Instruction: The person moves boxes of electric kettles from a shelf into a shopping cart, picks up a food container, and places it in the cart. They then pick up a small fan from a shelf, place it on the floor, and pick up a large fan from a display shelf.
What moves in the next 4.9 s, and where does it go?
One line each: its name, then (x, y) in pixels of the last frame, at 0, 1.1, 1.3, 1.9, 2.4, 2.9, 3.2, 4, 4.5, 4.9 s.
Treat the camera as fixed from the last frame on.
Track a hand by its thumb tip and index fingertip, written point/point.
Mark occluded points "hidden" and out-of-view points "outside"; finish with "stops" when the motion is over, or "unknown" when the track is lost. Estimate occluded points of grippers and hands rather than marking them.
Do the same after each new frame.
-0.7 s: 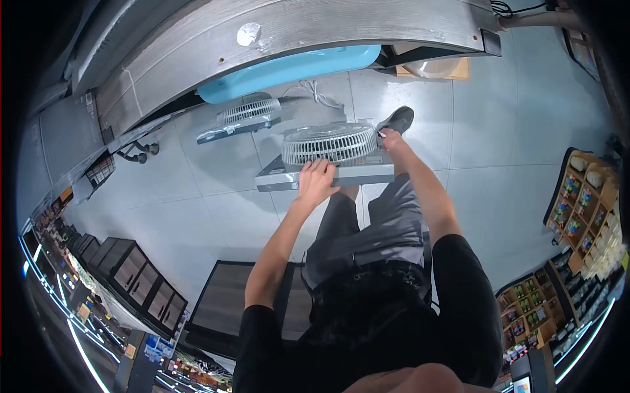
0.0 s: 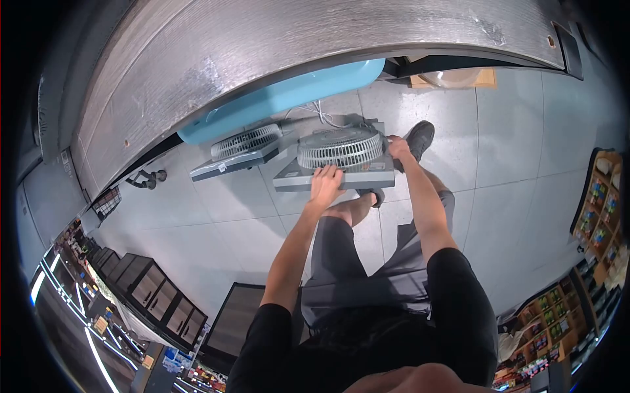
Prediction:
grey square box fan: (337, 159) (339, 135) (339, 135) (340, 129) (344, 137) (344, 137) (344, 137) (344, 137) (344, 137) hidden
left hand: (343, 190)/(339, 177) (354, 155)/(347, 142) (354, 150)/(347, 137) (343, 159)/(334, 135) (315, 252)/(304, 250) (382, 235)/(367, 236) (519, 216)/(501, 208) unknown
right hand: (391, 141)/(387, 136) (390, 114)/(384, 109) (387, 107)/(383, 102) (419, 135)/(416, 128) (489, 258)/(489, 246) (521, 238)/(518, 229) (554, 227)/(551, 219) (597, 180)/(592, 173) unknown

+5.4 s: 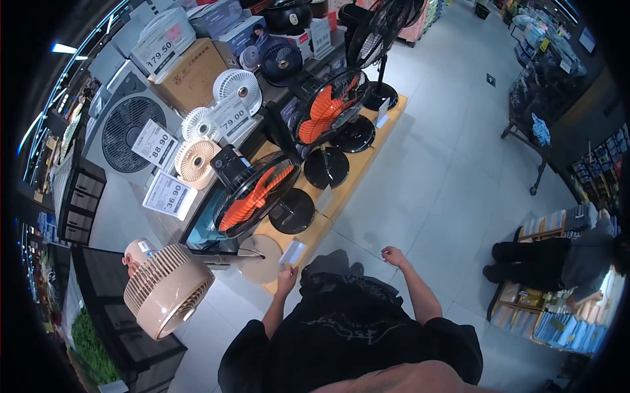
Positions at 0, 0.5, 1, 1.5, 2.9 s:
left hand: (298, 268)/(293, 273) (380, 174)/(373, 178) (417, 114)/(411, 118) (429, 84)/(424, 88) (401, 24)/(398, 19)
right hand: (381, 255)/(382, 252) (416, 205)/(415, 204) (442, 153)/(441, 153) (452, 108)/(450, 109) (406, 5)/(399, 2)

